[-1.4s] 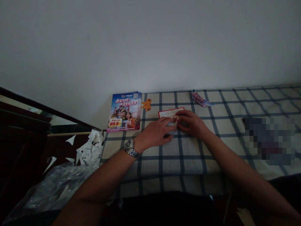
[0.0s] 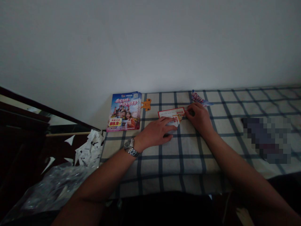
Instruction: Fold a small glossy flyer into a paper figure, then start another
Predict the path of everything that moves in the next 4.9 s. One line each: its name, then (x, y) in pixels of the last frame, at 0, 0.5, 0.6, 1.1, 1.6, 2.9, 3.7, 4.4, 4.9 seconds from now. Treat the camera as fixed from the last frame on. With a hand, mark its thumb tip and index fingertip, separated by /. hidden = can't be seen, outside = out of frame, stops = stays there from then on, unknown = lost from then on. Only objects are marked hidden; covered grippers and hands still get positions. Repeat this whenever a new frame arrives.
left hand: (172, 136)/(177, 130) (171, 136)/(177, 130) (171, 136)/(178, 130) (170, 132)/(175, 126) (169, 132)/(176, 126) (170, 133)/(176, 130) (169, 132)/(177, 130) (170, 131)/(176, 128) (170, 130)/(173, 128)
right hand: (186, 111)/(187, 113) (181, 120)/(180, 120) (179, 122)/(179, 122) (177, 126)/(177, 125) (178, 127)/(177, 124) (186, 111)/(188, 114) (179, 122)/(177, 121) (179, 124)/(176, 123) (179, 126)/(175, 124)

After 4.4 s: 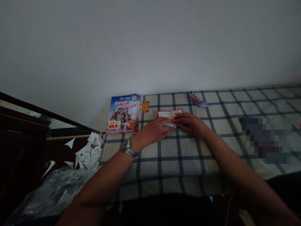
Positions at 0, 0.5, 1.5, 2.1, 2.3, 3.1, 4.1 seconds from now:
left hand: (169, 133)/(175, 130) (169, 131)/(172, 130) (168, 125)/(167, 119) (168, 123)/(168, 120) (168, 123)/(169, 120) (169, 129)/(173, 123) (169, 131)/(174, 122)
right hand: (178, 126)/(174, 124) (178, 127)/(173, 125) (175, 131)/(171, 128) (175, 131)/(170, 127) (175, 130)/(170, 126) (177, 127)/(171, 124) (177, 125)/(171, 121)

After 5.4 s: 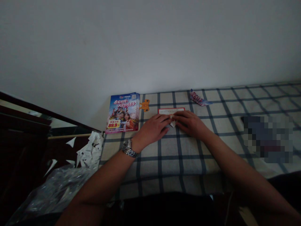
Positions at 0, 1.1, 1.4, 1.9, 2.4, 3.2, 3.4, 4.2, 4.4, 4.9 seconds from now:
left hand: (169, 129)/(174, 121) (171, 131)/(176, 122) (170, 133)/(175, 127) (169, 134)/(176, 126) stops

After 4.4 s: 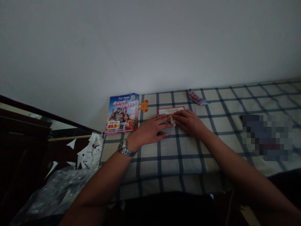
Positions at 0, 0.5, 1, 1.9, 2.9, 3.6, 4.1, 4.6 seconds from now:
left hand: (168, 135)/(174, 126) (168, 135)/(174, 126) (168, 136)/(174, 128) (169, 134)/(175, 128) (170, 134)/(176, 126) (168, 133)/(173, 125) (167, 129)/(173, 125) (163, 126)/(170, 122)

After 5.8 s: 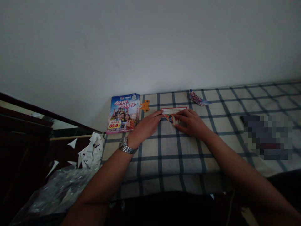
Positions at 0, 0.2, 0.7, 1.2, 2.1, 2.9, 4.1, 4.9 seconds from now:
folded red-edged glossy flyer: (174, 116) (174, 115) (173, 115) (173, 116) (172, 115) (166, 116) (169, 123) (170, 122)
left hand: (159, 120)/(165, 116) (159, 120)/(165, 117) (159, 120)/(164, 116) (168, 128)/(174, 123) (172, 133)/(177, 122) (171, 130)/(174, 120) (174, 134)/(179, 125) (174, 133)/(179, 124)
right hand: (176, 125)/(172, 116) (176, 126)/(173, 117) (176, 126)/(172, 117) (177, 126)/(173, 117) (177, 125)/(175, 121) (178, 123)/(173, 119) (181, 117)/(180, 117) (180, 120)/(181, 120)

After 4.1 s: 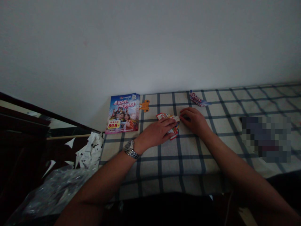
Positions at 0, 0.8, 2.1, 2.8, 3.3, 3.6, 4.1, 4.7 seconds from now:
folded red-edged glossy flyer: (169, 123) (169, 123) (169, 122) (169, 122) (167, 117) (168, 113) (170, 114) (171, 116)
left hand: (174, 135)/(179, 125) (173, 134)/(178, 125) (172, 131)/(178, 125) (171, 132)/(177, 124) (172, 131)/(176, 123) (171, 129)/(174, 120) (172, 131)/(175, 123) (173, 133)/(176, 126)
right hand: (181, 117)/(180, 118) (180, 121)/(181, 121) (177, 130)/(178, 123) (179, 124)/(178, 120) (181, 122)/(177, 118) (179, 125)/(175, 121) (179, 122)/(176, 120) (179, 121)/(176, 116)

